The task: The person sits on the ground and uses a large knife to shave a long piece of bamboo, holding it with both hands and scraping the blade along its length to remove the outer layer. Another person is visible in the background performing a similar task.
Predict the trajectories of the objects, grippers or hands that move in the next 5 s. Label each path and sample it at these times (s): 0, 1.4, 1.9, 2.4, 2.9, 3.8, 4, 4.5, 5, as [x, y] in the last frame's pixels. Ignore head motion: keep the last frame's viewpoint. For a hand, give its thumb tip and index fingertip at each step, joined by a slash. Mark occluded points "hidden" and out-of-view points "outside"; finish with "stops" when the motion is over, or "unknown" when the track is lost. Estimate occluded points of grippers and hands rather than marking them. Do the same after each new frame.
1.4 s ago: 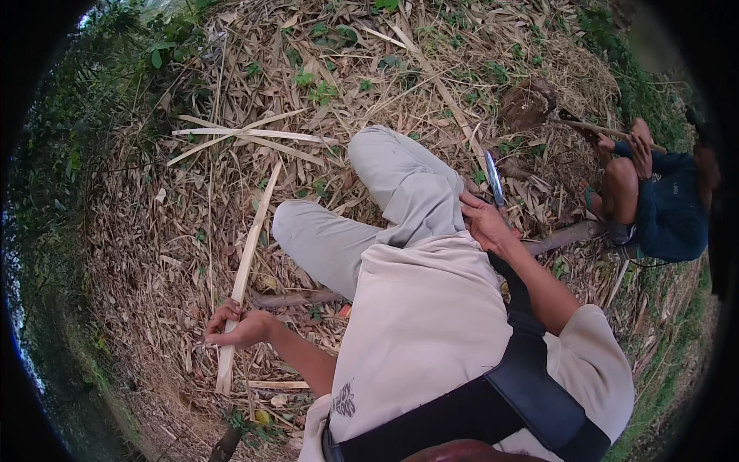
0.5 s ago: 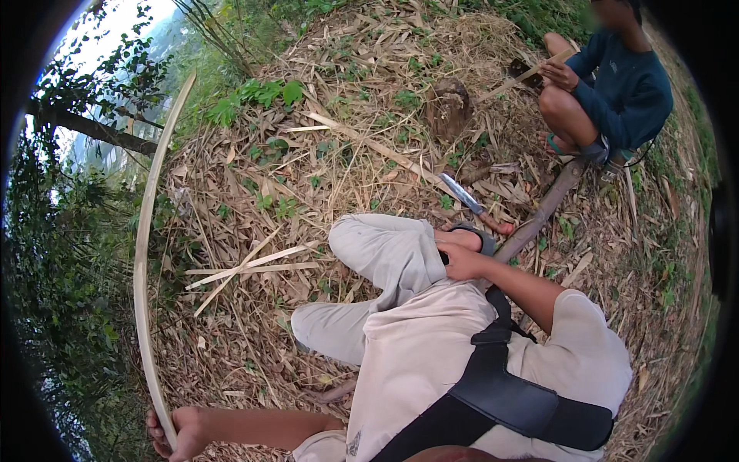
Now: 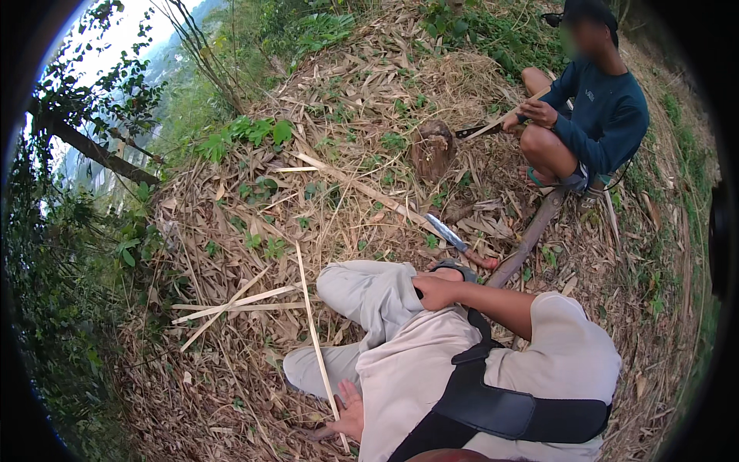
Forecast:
long pale bamboo strip: [316, 346] [299, 349] [325, 336] [327, 346] [304, 281] [334, 240] [339, 239] [346, 251] [359, 253]
large knife with orange-red handle: [460, 244] [460, 244] [460, 244] hidden hidden [331, 245] [340, 258] [361, 255] [371, 264]
left hand: [317, 418]/[335, 391] [391, 303]/[388, 307] [337, 324]/[323, 329] [335, 365]/[342, 366] [311, 285]/[304, 276] [339, 243]/[346, 239] [349, 249]/[358, 247] [360, 264]/[369, 265] [382, 268]/[380, 274]
right hand: [415, 304]/[406, 292] [431, 294]/[425, 286] [466, 276]/[464, 278] [469, 272]/[479, 268] [461, 216]/[467, 216] [362, 229]/[349, 221] [366, 241]/[356, 233] [362, 227]/[365, 226] [377, 236]/[376, 235]

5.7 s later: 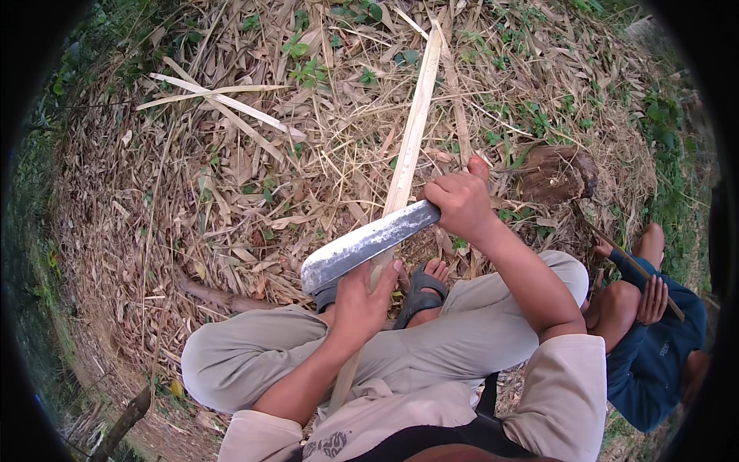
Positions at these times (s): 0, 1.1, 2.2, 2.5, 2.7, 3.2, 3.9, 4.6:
long pale bamboo strip: [395, 208] [373, 253] [391, 244] [397, 242] [391, 245] [401, 305] [403, 240] [387, 204]
large knife with orange-red handle: [393, 228] [372, 176] [383, 162] [386, 154] [375, 158] [386, 178] [404, 214] [380, 193]
left hand: [398, 260]/[384, 245] [383, 247]/[373, 249] [402, 240]/[400, 240] [417, 234]/[410, 225] [409, 240]/[399, 231] [413, 232]/[403, 225] [402, 247]/[407, 250] [391, 236]/[391, 248]
right hand: [432, 197]/[434, 197] [406, 190]/[418, 180] [401, 208]/[411, 193] [410, 201]/[419, 187] [407, 201]/[418, 190] [415, 205]/[422, 195] [427, 232]/[438, 227] [429, 187]/[436, 185]

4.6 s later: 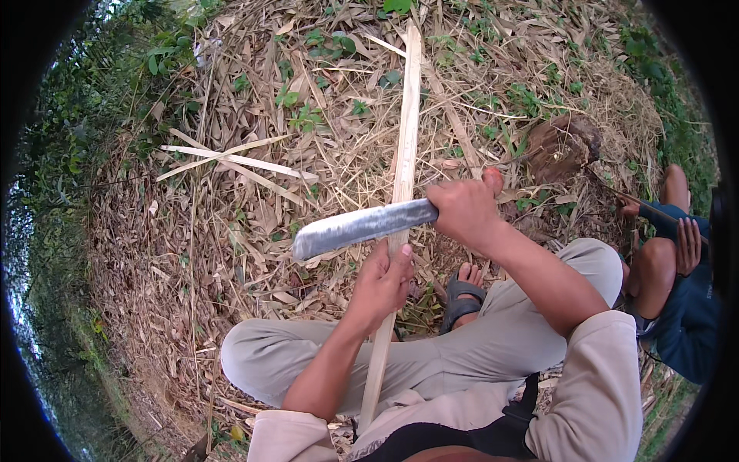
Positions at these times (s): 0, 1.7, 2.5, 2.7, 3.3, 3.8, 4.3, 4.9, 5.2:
long pale bamboo strip: [400, 225] [409, 240] [388, 227] [391, 218] [398, 228] [407, 239] [418, 237] [405, 227] [388, 223]
large knife with orange-red handle: [395, 217] [420, 189] [442, 133] [390, 209] [384, 235] [392, 194] [451, 100] [479, 95] [447, 88]
left hand: [409, 254]/[412, 265] [429, 301]/[425, 304] [396, 259]/[400, 279] [403, 228]/[402, 243] [407, 248]/[404, 258] [420, 259]/[415, 274] [425, 270]/[421, 284] [413, 254]/[414, 281] [379, 227]/[391, 264]
right hand: [437, 200]/[443, 197] [448, 178]/[454, 177] [444, 164]/[455, 172] [427, 210]/[433, 204] [418, 213]/[424, 208] [433, 176]/[441, 173] [456, 134]/[460, 135] [463, 108]/[474, 122] [436, 93]/[427, 113]

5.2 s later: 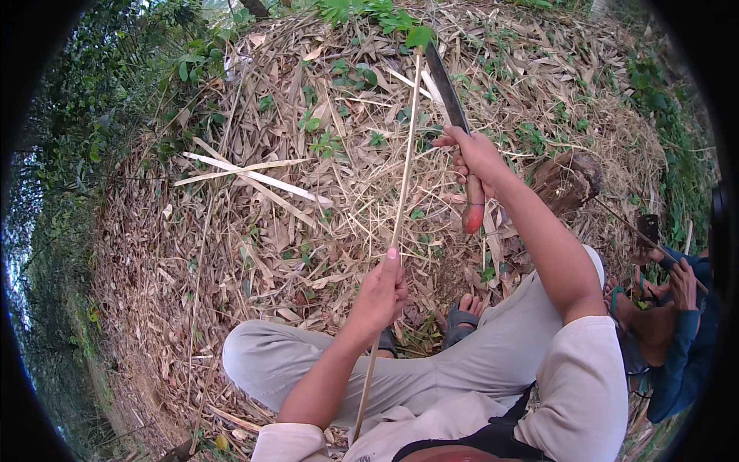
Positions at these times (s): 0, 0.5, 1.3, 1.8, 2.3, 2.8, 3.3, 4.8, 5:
long pale bamboo strip: [395, 245] [348, 283] [389, 262] [376, 282] [373, 298] [371, 285] [382, 285] [371, 301] [374, 294]
large knife with orange-red handle: [458, 125] [454, 110] [457, 118] [383, 198] [359, 241] [378, 202] [365, 231] [358, 249] [371, 242]
left hand: [387, 248]/[395, 284] [343, 321]/[343, 337] [380, 296]/[366, 274] [378, 212]/[401, 220] [385, 241]/[397, 253] [376, 228]/[390, 250] [386, 232]/[400, 246] [383, 245]/[396, 264] [392, 255]/[399, 274]
right hand: [447, 129]/[439, 147] [424, 109]/[422, 125] [415, 148]/[426, 178] [404, 220]/[434, 186] [387, 257]/[430, 212] [399, 222]/[434, 187] [386, 248]/[425, 205] [385, 264]/[422, 238] [391, 250]/[426, 223]

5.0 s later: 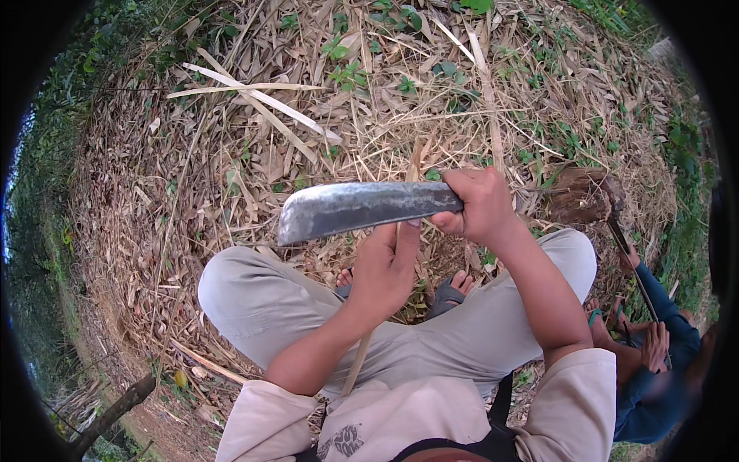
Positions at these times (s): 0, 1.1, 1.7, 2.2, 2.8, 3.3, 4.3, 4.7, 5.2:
long pale bamboo strip: [388, 266] [405, 256] [421, 257] [417, 264] [414, 273] [431, 302] [414, 279] [411, 274] [408, 276]
large knife with orange-red handle: [395, 202] [390, 232] [395, 247] [398, 239] [390, 237] [536, 102] [403, 204] [444, 128] [391, 216]
left hand: [421, 226]/[419, 248] [402, 224]/[426, 249] [420, 255]/[439, 259] [438, 258]/[418, 274] [429, 255]/[431, 256] [447, 252]/[445, 283] [421, 234]/[426, 264] [416, 222]/[418, 270] [427, 227]/[438, 246]
right hand: [420, 219]/[460, 197] [427, 254]/[468, 220] [431, 266]/[477, 227] [426, 259]/[472, 223] [423, 263]/[467, 231] [536, 110]/[524, 147] [436, 224]/[473, 208] [467, 155]/[459, 201] [438, 244]/[461, 228]

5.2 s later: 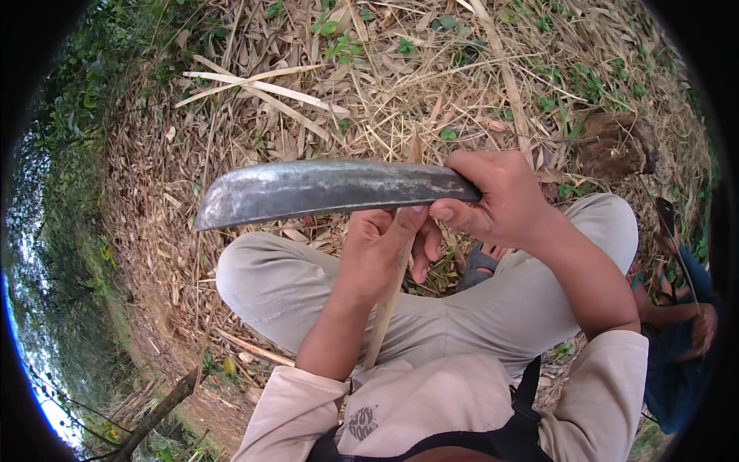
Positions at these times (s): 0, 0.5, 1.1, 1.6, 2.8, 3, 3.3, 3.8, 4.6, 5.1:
long pale bamboo strip: [402, 248] [401, 251] [423, 234] [460, 202] [421, 186] [411, 198] [410, 191] [448, 178] [423, 159] [421, 161]
large knife with orange-red handle: [375, 185] [380, 192] [502, 96] [558, 67] [415, 148] [534, 21] [391, 111] [524, 59] [401, 173] [428, 118]
left hand: [415, 192]/[436, 211] [408, 201]/[428, 201] [432, 174]/[454, 186] [456, 188]/[473, 212] [428, 169]/[442, 188] [416, 185]/[434, 205] [413, 173]/[432, 192] [434, 190]/[450, 213] [420, 181]/[428, 202] [426, 177]/[435, 194]
right hand: [427, 210]/[463, 188] [424, 212]/[469, 188] [458, 115]/[461, 124] [519, 58]/[520, 73] [440, 150]/[483, 125] [532, 41]/[541, 78] [423, 130]/[454, 142] [479, 79]/[494, 93] [418, 184]/[462, 163] [450, 132]/[493, 118]

